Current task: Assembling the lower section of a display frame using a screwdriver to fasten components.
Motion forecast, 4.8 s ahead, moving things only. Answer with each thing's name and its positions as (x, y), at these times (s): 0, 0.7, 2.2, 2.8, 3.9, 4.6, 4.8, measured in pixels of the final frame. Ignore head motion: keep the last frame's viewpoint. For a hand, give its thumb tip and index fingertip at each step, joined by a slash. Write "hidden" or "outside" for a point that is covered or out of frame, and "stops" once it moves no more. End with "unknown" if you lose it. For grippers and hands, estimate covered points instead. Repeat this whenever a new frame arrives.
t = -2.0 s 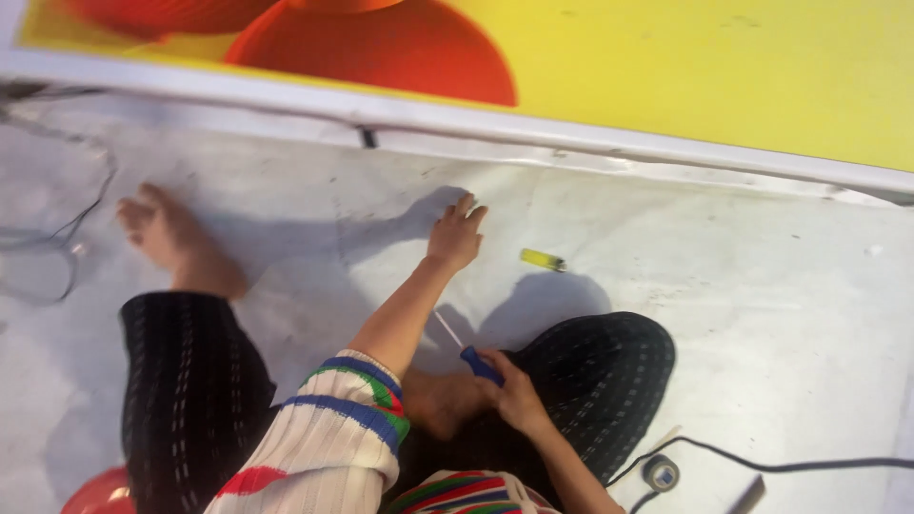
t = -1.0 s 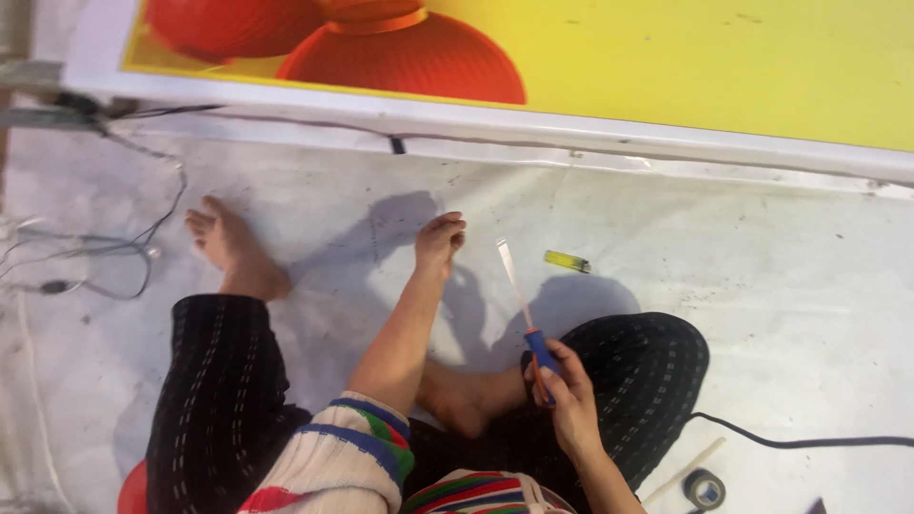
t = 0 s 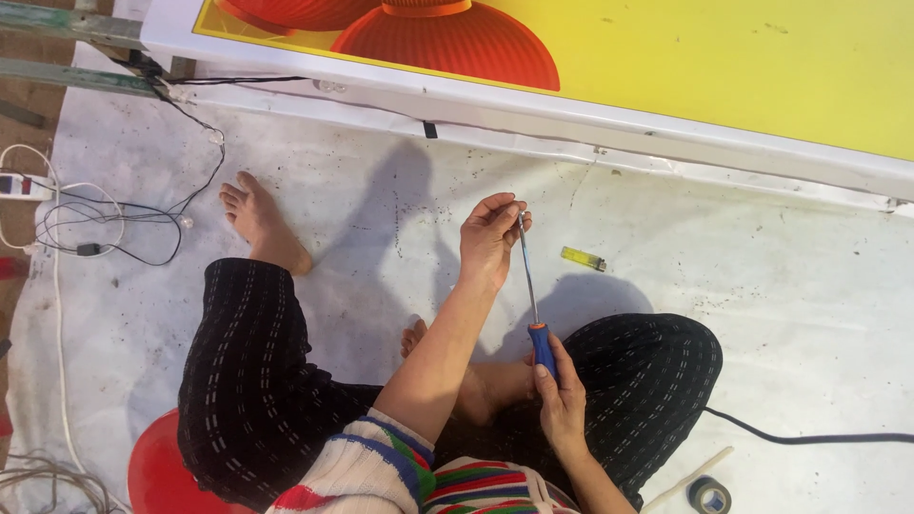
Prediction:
screwdriver with blue and orange handle: (536, 318) (533, 316) (530, 310) (529, 310) (573, 266) stops
small metal screw: (521, 216) (519, 217) (516, 218) (511, 217) (572, 185) stops
left hand: (512, 209)/(509, 200) (510, 209)/(509, 200) (512, 221)/(520, 206) (508, 222)/(518, 210) (561, 215)/(578, 210) (566, 232)/(574, 208) (572, 265)/(566, 258)
right hand: (539, 370)/(548, 337) (539, 364)/(541, 332) (545, 351)/(534, 325) (550, 350)/(530, 333) (564, 298)/(580, 283) (562, 294)/(581, 279) (564, 292)/(571, 280)

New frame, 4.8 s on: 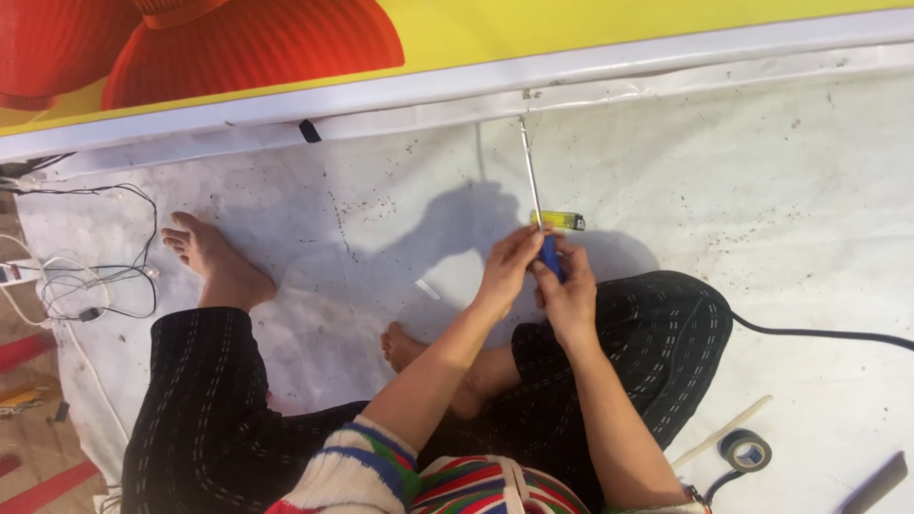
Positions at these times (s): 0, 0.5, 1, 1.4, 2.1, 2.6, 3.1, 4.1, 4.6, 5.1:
left hand: (538, 233)/(540, 221) (555, 238)/(553, 232) (554, 231)/(561, 236) (548, 233)/(557, 232) (556, 243)/(559, 239) (553, 236)/(553, 233) (557, 236)/(555, 235) (555, 232)/(551, 236) (558, 228)/(548, 234) (562, 235)/(551, 230)
right hand: (540, 263)/(550, 245) (543, 267)/(554, 254) (539, 265)/(549, 255) (535, 266)/(532, 267) (557, 258)/(557, 249) (546, 267)/(558, 245) (543, 268)/(561, 244) (533, 267)/(562, 241) (533, 266)/(554, 250) (545, 263)/(557, 252)

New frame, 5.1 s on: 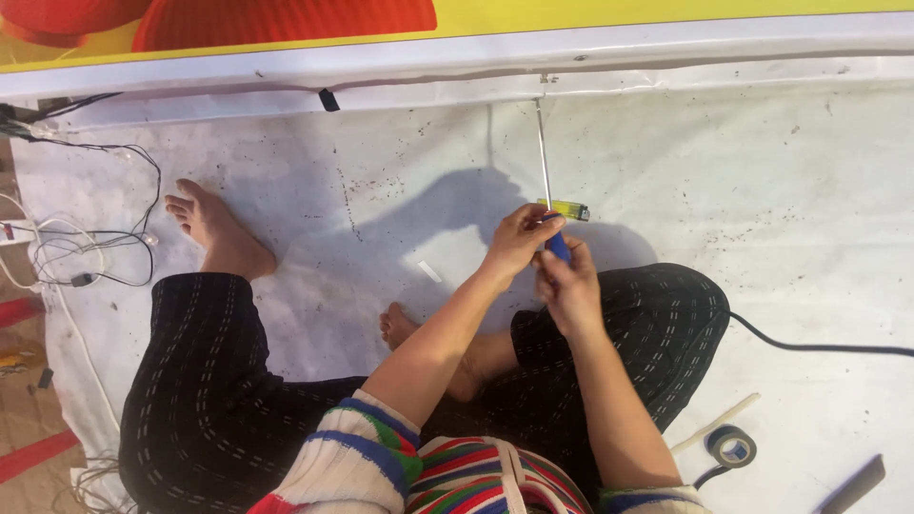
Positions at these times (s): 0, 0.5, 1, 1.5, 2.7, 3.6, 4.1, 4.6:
left hand: (567, 223)/(556, 219) (564, 221)/(562, 223) (561, 220)/(556, 222) (563, 220)/(559, 214) (208, 195)/(187, 211) (408, 218)/(371, 238) (538, 234)/(520, 226) (548, 237)/(532, 211)
right hand: (549, 251)/(561, 240) (556, 247)/(558, 238) (549, 251)/(550, 240) (547, 250)/(557, 236) (553, 245)/(562, 232) (549, 252)/(566, 234) (578, 243)/(565, 239) (566, 251)/(551, 256)

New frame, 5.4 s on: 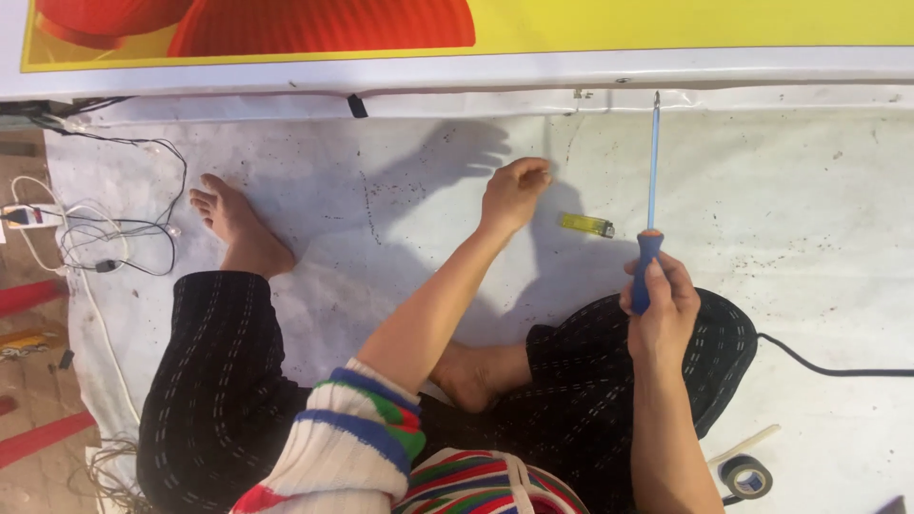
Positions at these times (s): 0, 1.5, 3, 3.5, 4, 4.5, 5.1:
screwdriver with blue and orange handle: (650, 226) (607, 223) (577, 224) (581, 222) (584, 228) (586, 240) (605, 239)
left hand: (552, 178)/(552, 167) (578, 135)/(583, 116) (600, 230)/(595, 241) (540, 260)/(544, 267) (436, 257)/(431, 245) (437, 313)/(405, 255) (432, 309)/(411, 276)
right hand: (655, 261)/(645, 254) (626, 252)/(612, 253) (559, 270)/(589, 252) (552, 276)/(562, 261) (565, 280)/(578, 260) (568, 294)/(581, 274) (578, 278)/(588, 276)

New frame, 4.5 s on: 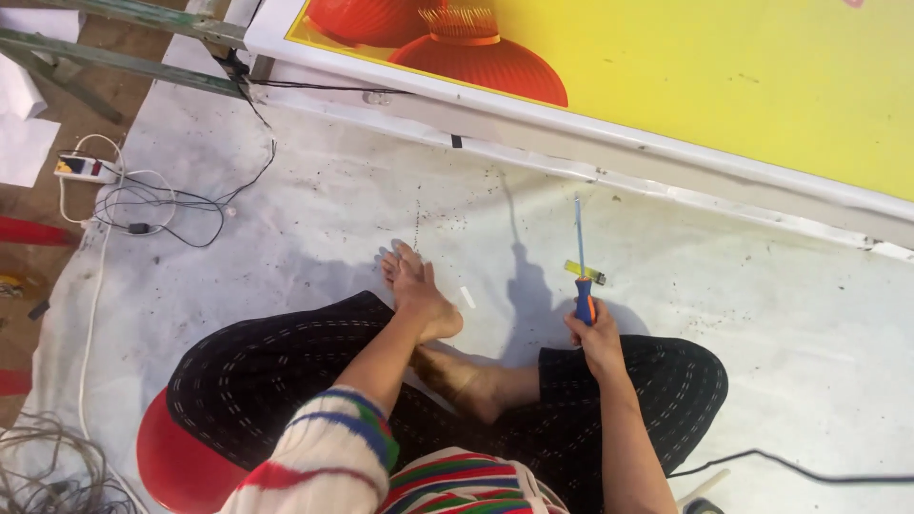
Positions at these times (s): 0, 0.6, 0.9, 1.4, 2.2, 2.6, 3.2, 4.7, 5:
screwdriver with blue and orange handle: (583, 274) (606, 262) (585, 260) (572, 255) (599, 260) (622, 248) (627, 248) (634, 251) (635, 251)
left hand: (448, 316)/(429, 263) (445, 311)/(426, 285) (464, 265)/(449, 246) (511, 114)/(513, 105) (564, 138)/(556, 124) (645, 186)/(653, 168) (649, 181)/(656, 162) (656, 269)/(659, 257) (657, 265)/(665, 253)
right hand: (563, 316)/(574, 303) (581, 290)/(589, 290) (566, 291)/(575, 290) (560, 289)/(567, 285) (577, 283)/(589, 283) (593, 280)/(601, 279) (599, 285)/(608, 274) (624, 296)/(633, 283) (642, 304)/(621, 304)

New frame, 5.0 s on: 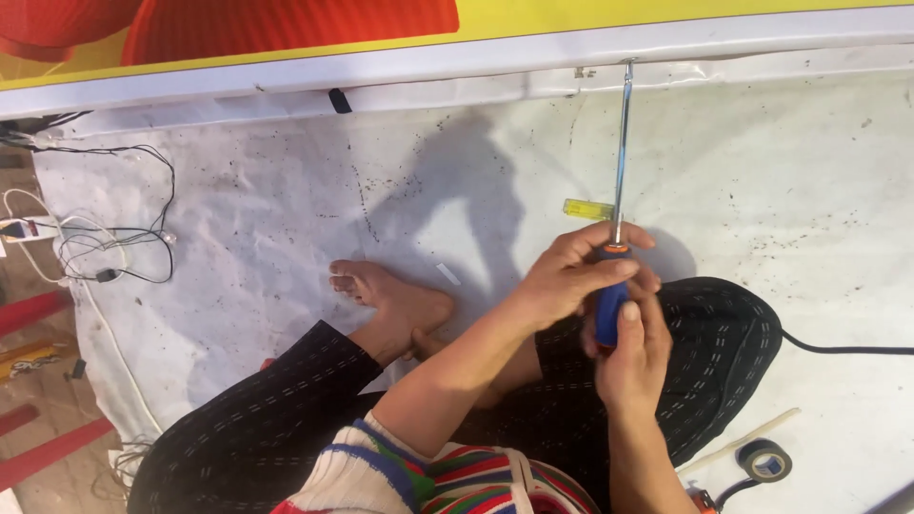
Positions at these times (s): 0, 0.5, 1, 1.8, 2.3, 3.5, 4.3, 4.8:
left hand: (637, 275)/(655, 245) (633, 274)/(649, 247) (633, 260)/(649, 241) (643, 279)/(662, 247) (648, 273)/(653, 254) (643, 266)/(662, 233) (635, 261)/(653, 239) (632, 265)/(652, 225)
right hand: (633, 306)/(610, 301) (628, 307)/(633, 284) (632, 300)/(617, 289) (616, 307)/(641, 276) (589, 304)/(642, 276) (616, 309)/(648, 275) (629, 306)/(631, 272) (621, 302)/(617, 267)

